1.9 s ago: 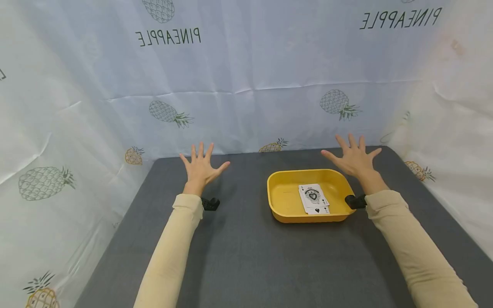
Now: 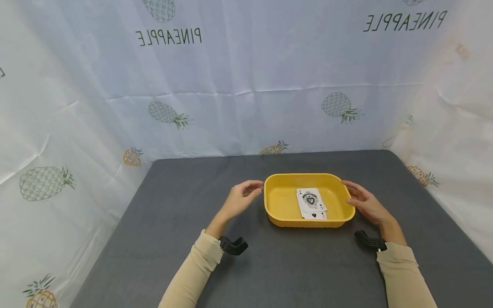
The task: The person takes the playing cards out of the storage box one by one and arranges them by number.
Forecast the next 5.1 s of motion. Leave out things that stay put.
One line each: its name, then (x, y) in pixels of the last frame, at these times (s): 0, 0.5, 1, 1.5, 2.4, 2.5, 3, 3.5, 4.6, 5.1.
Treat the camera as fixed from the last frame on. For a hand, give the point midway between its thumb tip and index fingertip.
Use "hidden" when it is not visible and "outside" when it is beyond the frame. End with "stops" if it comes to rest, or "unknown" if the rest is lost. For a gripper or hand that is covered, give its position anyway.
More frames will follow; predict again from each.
ace of spades card: (310, 199) (310, 199) (310, 199) (310, 199) (312, 200) (314, 200) (316, 201) (314, 195) (273, 171) (251, 171)
yellow plastic storage box: (310, 200) (298, 200) stops
left hand: (262, 189) (280, 191) (287, 194) (289, 199) (306, 201) (306, 201) (310, 203) (308, 197) (265, 172) (242, 173)
right hand: (345, 192) (330, 191) stops

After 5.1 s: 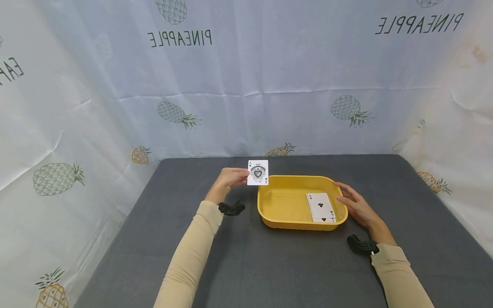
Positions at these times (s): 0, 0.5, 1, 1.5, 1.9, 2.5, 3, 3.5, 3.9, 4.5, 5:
ace of spades card: (258, 172) (246, 177) (241, 182) stops
left hand: (248, 174) (237, 179) (232, 183) (231, 182) (230, 181) (229, 178) (238, 174) (256, 173) (277, 183) (302, 199) (307, 201)

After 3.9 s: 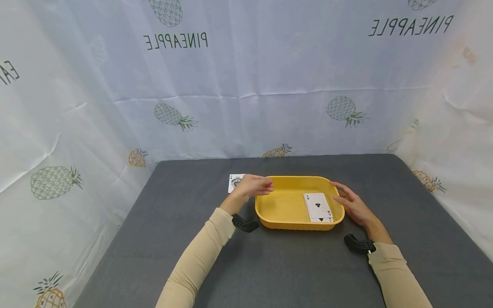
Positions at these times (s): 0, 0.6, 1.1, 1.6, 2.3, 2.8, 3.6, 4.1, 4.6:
ace of clubs card: (317, 205) (317, 205) (317, 205) (317, 205) (316, 201) (313, 200) (312, 198) (310, 192) (290, 183)
left hand: (273, 183) (299, 199) (304, 201) (304, 201) (314, 203) (308, 202) (305, 197) (301, 190) (282, 181)

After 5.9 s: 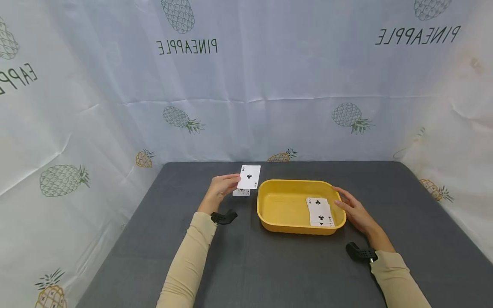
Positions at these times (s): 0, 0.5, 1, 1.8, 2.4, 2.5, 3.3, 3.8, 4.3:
ace of clubs card: (249, 177) (233, 177) (223, 181) (219, 185) stops
left hand: (239, 178) (222, 179) (212, 183) (208, 187) (208, 186) (207, 186) (204, 185) (213, 182) (233, 182)

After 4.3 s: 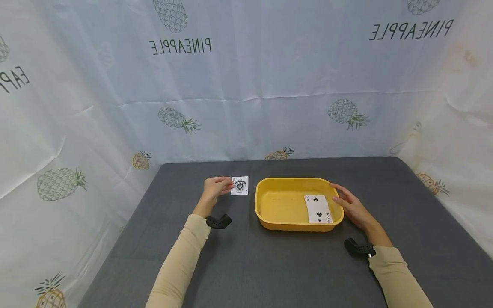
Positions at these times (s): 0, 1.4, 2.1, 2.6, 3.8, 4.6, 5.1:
two of clubs card: (317, 207) (317, 207) (317, 207) (318, 207) (319, 204) (315, 194) (300, 190)
left hand: (230, 181) (296, 202) (307, 207) (312, 209) (317, 209) (307, 197) (291, 193)

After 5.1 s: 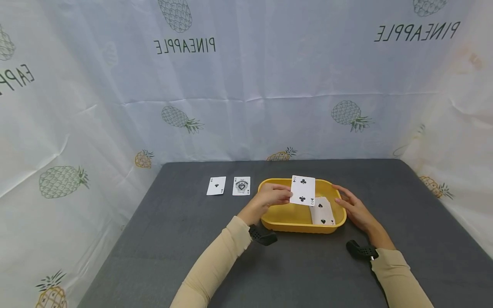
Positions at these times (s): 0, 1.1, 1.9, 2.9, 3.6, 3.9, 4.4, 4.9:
two of clubs card: (303, 191) (253, 198) (238, 215) stops
left hand: (294, 195) (242, 204) (228, 220) (227, 220) (234, 211) (243, 205) (263, 201) (287, 206)

